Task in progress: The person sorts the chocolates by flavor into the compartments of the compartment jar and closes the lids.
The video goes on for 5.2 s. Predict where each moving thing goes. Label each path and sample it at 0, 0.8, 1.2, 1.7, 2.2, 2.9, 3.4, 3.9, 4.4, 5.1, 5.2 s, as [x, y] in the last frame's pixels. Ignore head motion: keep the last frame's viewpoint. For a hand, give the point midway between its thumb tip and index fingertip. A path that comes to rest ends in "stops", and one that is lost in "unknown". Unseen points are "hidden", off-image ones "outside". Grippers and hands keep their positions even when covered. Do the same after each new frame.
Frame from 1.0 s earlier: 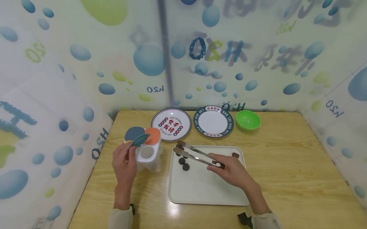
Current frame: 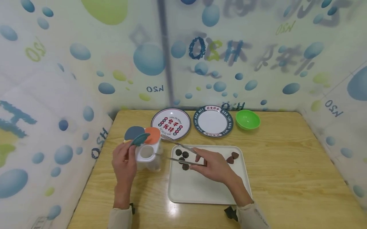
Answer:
metal tongs: [181, 154] [220, 160] [238, 165] [246, 171] [244, 171] [222, 160] [190, 154] [168, 155] [188, 152] [219, 158] [224, 159]
brown heart-shaped chocolate: [230, 160] [230, 160] [230, 160] [230, 160] [230, 159] [205, 149] [170, 147] [149, 155] hidden hidden hidden
right hand: [187, 160] [223, 168] [241, 176] [250, 179] [248, 180] [226, 167] [194, 162] [176, 162] [194, 159] [224, 166] [228, 166]

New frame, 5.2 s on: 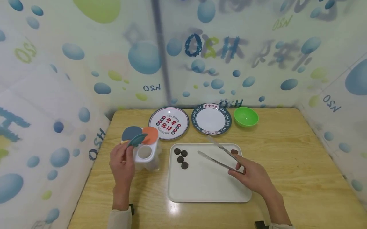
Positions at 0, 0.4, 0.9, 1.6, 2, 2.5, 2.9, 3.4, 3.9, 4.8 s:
metal tongs: [222, 157] [240, 159] [251, 164] [246, 165] [225, 158] [185, 154] [166, 155] [188, 149] [223, 150] [264, 159]
brown heart-shaped chocolate: [235, 152] [235, 152] [235, 152] [228, 152] [206, 145] [163, 145] [146, 154] hidden hidden hidden
right hand: [227, 164] [244, 167] [255, 171] [250, 172] [229, 166] [192, 159] [175, 161] [195, 155] [225, 157] [268, 168]

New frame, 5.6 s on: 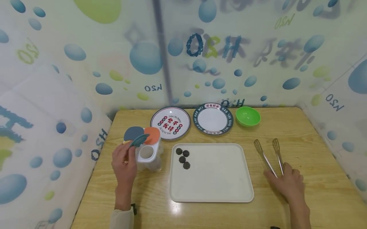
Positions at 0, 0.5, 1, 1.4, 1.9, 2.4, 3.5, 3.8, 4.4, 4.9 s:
teal jar lid: [139, 140] [140, 142] [146, 152] [146, 153] [145, 152] [147, 152] [153, 142] [154, 142] [154, 139] [154, 137]
yellow jar lid: hidden hidden hidden [130, 152] [130, 152] [130, 151] [139, 152] [139, 152] [145, 155] [150, 154]
left hand: [130, 145] [130, 145] [132, 145] [136, 148] [136, 148] [135, 148] [137, 154] [124, 144] [130, 149] [137, 153]
right hand: [274, 167] [253, 155] [204, 155] [162, 143] [151, 135] [154, 132] [153, 130] [158, 139] stops

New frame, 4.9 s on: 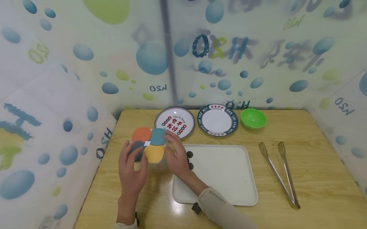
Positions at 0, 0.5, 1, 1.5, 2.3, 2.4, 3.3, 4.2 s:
metal tongs: [282, 173] [282, 173] [282, 173] [282, 173] [282, 173] [282, 173] [280, 166] [230, 167]
yellow jar lid: [154, 154] [154, 154] [147, 140] stops
left hand: [141, 152] [147, 156] [137, 145] stops
right hand: [160, 140] [157, 150] [155, 149] [158, 150] [245, 155] [258, 160] [281, 178] [235, 177]

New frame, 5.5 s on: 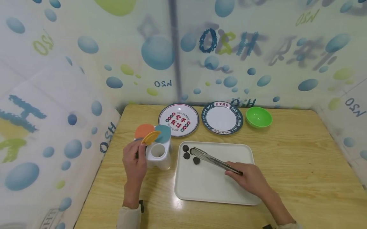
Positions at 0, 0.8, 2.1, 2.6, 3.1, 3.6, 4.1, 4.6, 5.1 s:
metal tongs: [216, 162] [217, 167] [187, 152] [203, 153] [209, 157] [212, 158] [211, 157] [202, 153] [194, 153]
dark round chocolate: [197, 160] [197, 160] [159, 153] hidden hidden hidden hidden hidden hidden
dark round chocolate: [193, 151] [193, 151] [193, 151] [193, 151] [193, 151] [193, 150] [192, 147] [177, 142] [220, 151]
right hand: [222, 170] [223, 173] [194, 160] [209, 161] [216, 165] [217, 165] [217, 164] [209, 161] [201, 160]

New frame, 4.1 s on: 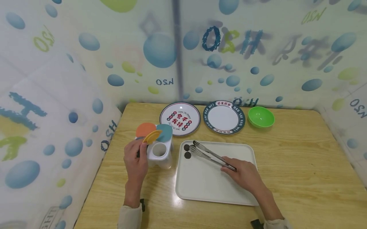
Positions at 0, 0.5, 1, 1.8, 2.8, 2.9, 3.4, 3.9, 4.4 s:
metal tongs: [213, 157] [204, 153] [196, 153] [205, 161] [207, 152] [202, 152] [185, 153] [200, 152] [221, 156]
dark round chocolate: [193, 147] [179, 142] [222, 151] stops
dark round chocolate: [188, 155] [188, 155] [188, 155] [187, 155] [181, 142] [176, 141] [159, 145] hidden hidden
right hand: [219, 164] [211, 161] [203, 160] [212, 168] [214, 160] [210, 160] [194, 159] [207, 159] [227, 164]

